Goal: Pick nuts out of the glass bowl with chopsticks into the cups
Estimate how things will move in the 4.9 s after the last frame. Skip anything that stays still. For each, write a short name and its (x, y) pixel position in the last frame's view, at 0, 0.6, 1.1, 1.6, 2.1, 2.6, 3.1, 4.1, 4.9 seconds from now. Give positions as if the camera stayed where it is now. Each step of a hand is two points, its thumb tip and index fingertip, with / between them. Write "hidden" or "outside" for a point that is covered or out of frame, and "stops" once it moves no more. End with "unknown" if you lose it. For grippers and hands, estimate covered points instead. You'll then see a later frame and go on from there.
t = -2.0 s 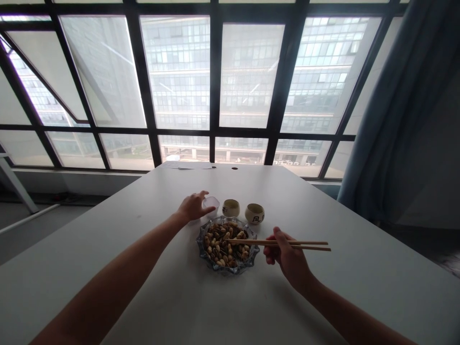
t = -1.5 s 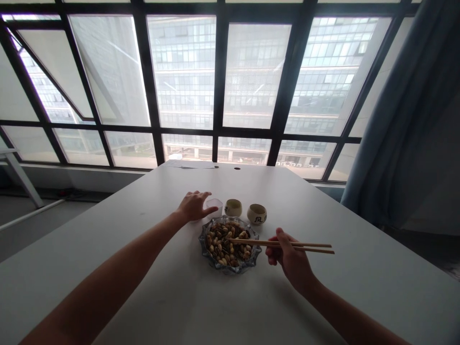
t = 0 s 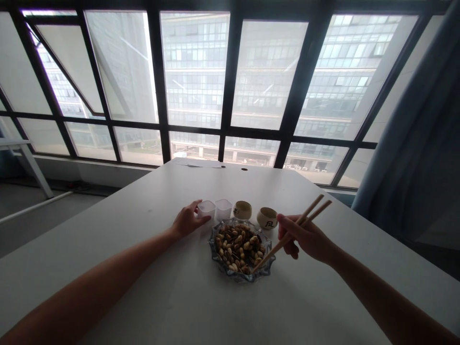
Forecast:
pair of wooden chopsticks: (290, 236) (289, 230) (295, 231) (284, 235) (301, 247) (302, 256) (295, 270) (301, 253) (306, 258)
right hand: (277, 218)/(280, 241) (272, 218)/(274, 234) (273, 223)/(278, 240) (264, 227)/(270, 244) (290, 233)/(284, 245) (299, 238)/(287, 252) (274, 255)/(275, 273) (300, 235)/(291, 248) (303, 239)/(288, 251)

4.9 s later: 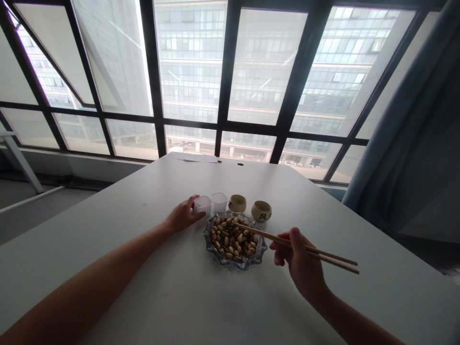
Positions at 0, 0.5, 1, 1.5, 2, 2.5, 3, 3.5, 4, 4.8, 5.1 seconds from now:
pair of wooden chopsticks: (295, 245) (285, 287) (288, 286) (290, 286) (292, 286) (291, 286) (292, 286) (295, 283) (264, 233) (287, 211) (281, 226)
right hand: (292, 228)/(279, 240) (265, 285)/(259, 276) (266, 277)/(260, 272) (269, 273)/(265, 269) (270, 271)/(265, 269) (269, 272)/(264, 269) (270, 272)/(265, 270) (273, 266)/(266, 265) (247, 222)/(244, 227) (270, 198)/(271, 219) (267, 213)/(272, 233)

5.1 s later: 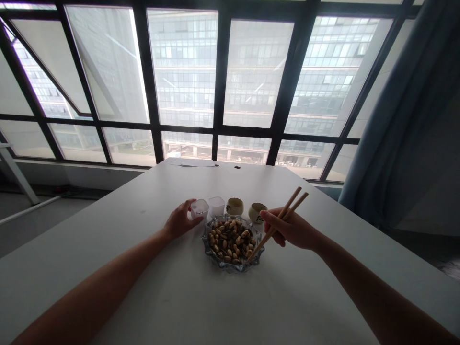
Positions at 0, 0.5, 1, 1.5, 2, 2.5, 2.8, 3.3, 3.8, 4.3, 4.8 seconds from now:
pair of wooden chopsticks: (275, 227) (270, 226) (283, 217) (280, 220) (276, 225) (275, 226) (277, 225) (282, 219) (284, 209) (295, 243) (296, 267)
right hand: (261, 214)/(267, 234) (254, 217)/(261, 235) (266, 207)/(272, 223) (261, 214)/(269, 225) (257, 224)/(266, 232) (255, 225)/(265, 234) (256, 224)/(266, 233) (264, 215)/(273, 225) (281, 196)/(282, 208) (263, 236)/(272, 240) (257, 250)/(268, 253)

